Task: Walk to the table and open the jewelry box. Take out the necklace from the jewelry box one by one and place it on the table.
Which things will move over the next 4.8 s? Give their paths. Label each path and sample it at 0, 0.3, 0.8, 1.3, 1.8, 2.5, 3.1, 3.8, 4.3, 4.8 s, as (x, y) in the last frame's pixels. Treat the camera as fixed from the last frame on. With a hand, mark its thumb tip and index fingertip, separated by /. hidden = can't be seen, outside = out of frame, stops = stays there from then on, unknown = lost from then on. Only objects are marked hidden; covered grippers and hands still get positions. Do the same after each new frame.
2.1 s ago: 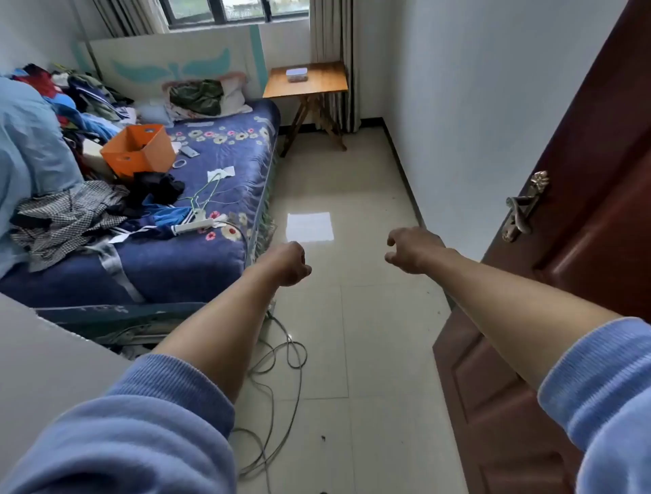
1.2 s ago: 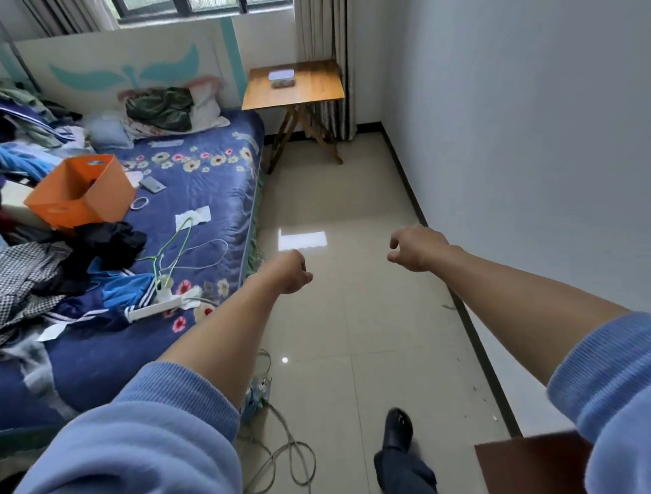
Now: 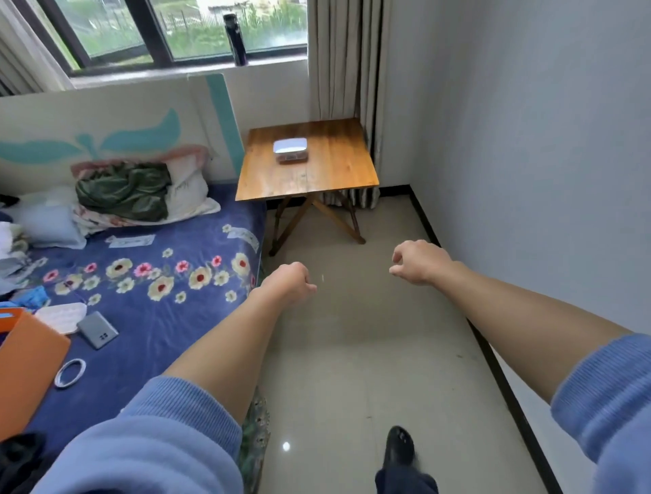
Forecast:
left hand: (314, 286)/(304, 289) (315, 219)/(308, 224) (279, 171)/(276, 175) (272, 146)/(268, 150) (272, 143)/(272, 146) (275, 147)/(278, 149) (271, 146)/(274, 154) stops
right hand: (392, 268)/(394, 265) (377, 207)/(379, 207) (325, 157)/(328, 159) (303, 134)/(308, 136) (302, 137)/(306, 139) (303, 142)/(302, 144) (300, 126)/(303, 127) (296, 132)/(296, 135) (301, 150)/(299, 151) (300, 146)/(300, 149)

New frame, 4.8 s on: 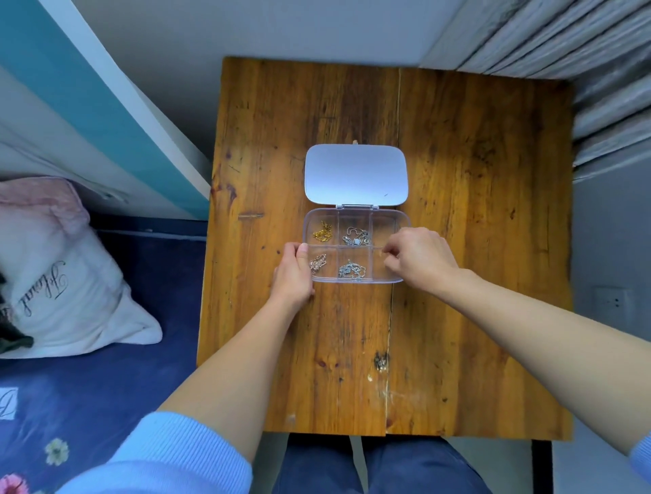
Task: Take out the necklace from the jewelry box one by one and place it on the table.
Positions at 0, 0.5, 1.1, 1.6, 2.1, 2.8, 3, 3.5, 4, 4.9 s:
silver necklace with oval pendant: (400, 254) (402, 256) (440, 264) (421, 246) (284, 297) (231, 337) (232, 337) (235, 345) stops
thin silver necklace with small pendant: (352, 269) (352, 269) (352, 269) (352, 269) (352, 269) (352, 269) (352, 269) (352, 269) (360, 268) (375, 266)
left hand: (302, 242)/(304, 250) (349, 243)/(350, 239) (397, 263)/(398, 267) (350, 227)/(364, 238) (230, 247)/(232, 248) (237, 270)/(236, 273) (241, 271)/(237, 271) (286, 250)/(280, 262) (307, 245)/(302, 260) (307, 244)/(303, 257)
right hand: (390, 252)/(386, 252) (441, 256)/(436, 256) (471, 266)/(465, 263) (466, 252)/(457, 247) (336, 345)/(337, 345) (233, 388)/(236, 400) (229, 392)/(238, 402) (362, 286)/(360, 284) (343, 270)/(351, 262) (379, 265)/(375, 267)

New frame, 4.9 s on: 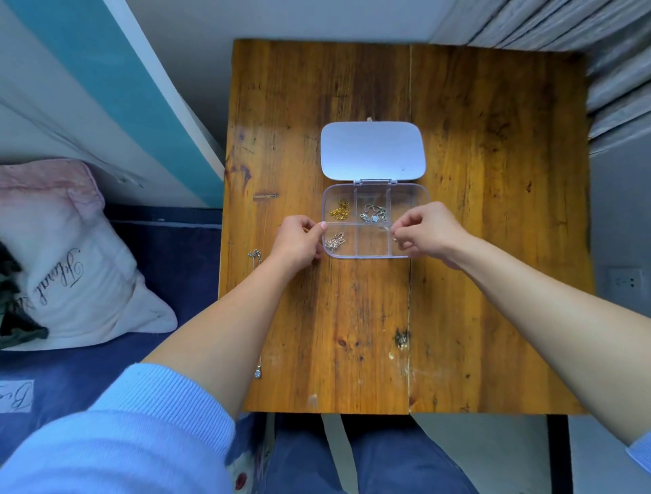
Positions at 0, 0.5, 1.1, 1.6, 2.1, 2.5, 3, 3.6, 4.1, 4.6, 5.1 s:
thin silver necklace with small pendant: (395, 239) (421, 261) (439, 261) (439, 246) (373, 242) (302, 283) (284, 311) (290, 311) stops
necklace with V-shaped pendant: (335, 242) (335, 242) (335, 242) (335, 242) (335, 242) (335, 242) (335, 242) (335, 242) (335, 242) (338, 243) (376, 252)
left hand: (324, 221)/(322, 234) (365, 225)/(367, 221) (414, 252)/(412, 254) (403, 239)/(402, 235) (300, 214)/(301, 216) (254, 217)/(253, 215) (278, 232)/(280, 236) (291, 222)/(284, 217) (329, 188)/(321, 200) (328, 189)/(321, 202) (334, 193)/(330, 190)
right hand: (399, 238)/(395, 240) (425, 269)/(430, 256) (452, 267)/(451, 251) (465, 248)/(464, 231) (436, 268)/(434, 251) (346, 339)/(342, 337) (293, 366)/(293, 379) (320, 339)/(323, 338) (336, 243)/(342, 237) (347, 247)/(357, 248) (396, 255)/(393, 245)

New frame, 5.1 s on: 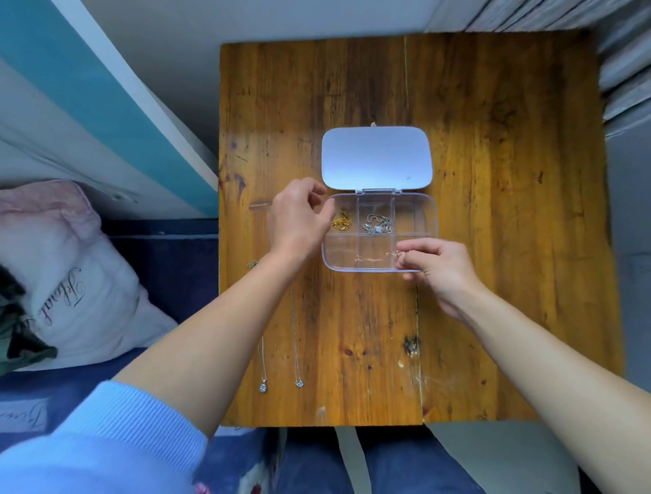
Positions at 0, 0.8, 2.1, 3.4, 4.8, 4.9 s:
necklace with V-shaped pendant: (378, 258) (420, 271) (368, 271) (337, 331) stops
left hand: (331, 198)/(326, 196) (412, 273)/(406, 266) (304, 235)/(305, 250) (324, 275)/(323, 277) (325, 233)/(323, 241) (325, 233)/(323, 241)
right hand: (399, 259)/(396, 249) (440, 277)/(441, 270) (437, 296)/(441, 305) (348, 385)/(352, 384) (386, 212)/(384, 202) (386, 208)/(381, 199)

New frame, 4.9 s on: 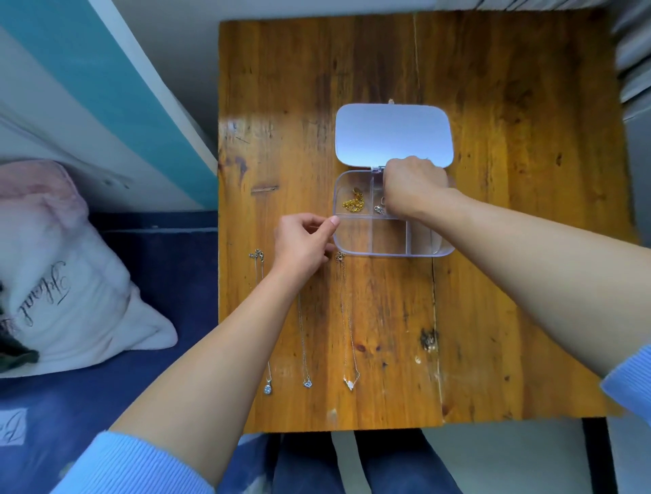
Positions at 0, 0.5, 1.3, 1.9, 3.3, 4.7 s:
silver necklace with bead and white pendant: (380, 206) (397, 201) (457, 224) (419, 219) (380, 324) (380, 324)
gold necklace with red pendant: (354, 202) (354, 202) (354, 202) (354, 202) (354, 202) (436, 216)
left hand: (334, 217)/(332, 227) (336, 216)/(334, 232) (442, 224)/(431, 232) (372, 190)/(378, 207) (352, 247)/(339, 254) (382, 211)/(389, 193)
right hand: (399, 191)/(393, 182) (413, 189)/(408, 192) (496, 231)/(490, 222) (487, 258)/(479, 251) (430, 322)/(433, 329) (444, 210)/(434, 207)

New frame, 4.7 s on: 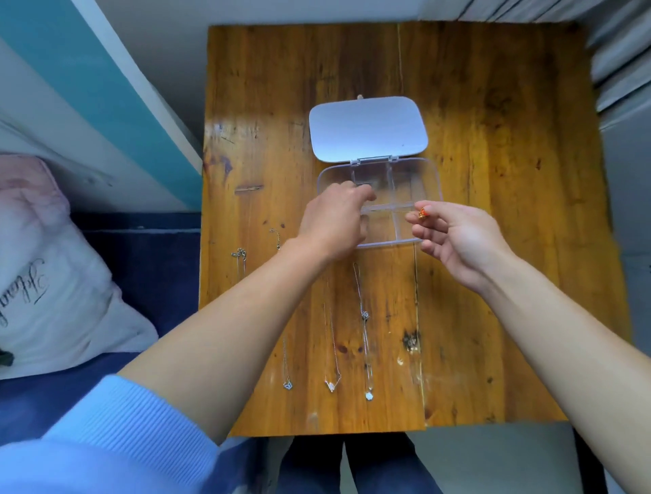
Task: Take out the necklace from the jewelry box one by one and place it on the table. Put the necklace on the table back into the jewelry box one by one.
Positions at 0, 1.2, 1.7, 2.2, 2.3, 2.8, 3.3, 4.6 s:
silver necklace with bead and white pendant: (364, 324) (364, 324) (364, 324) (364, 324) (364, 324) (360, 319) (389, 266) (337, 205)
gold necklace with red pendant: (415, 214) (409, 312) (412, 345) (402, 335) stops
left hand: (364, 210)/(372, 193) (357, 234)/(368, 238) (378, 264)/(391, 260) (356, 267)/(351, 261) (316, 274)/(308, 271) (312, 309)/(300, 314) (329, 301)/(306, 301) (324, 321)/(320, 329)
right hand: (424, 209)/(414, 206) (438, 355)/(442, 353) (397, 388)/(404, 391) (402, 360)/(409, 359) (384, 345)/(391, 341) (365, 318)/(368, 326) (416, 215)/(402, 226) (339, 185)/(338, 196)

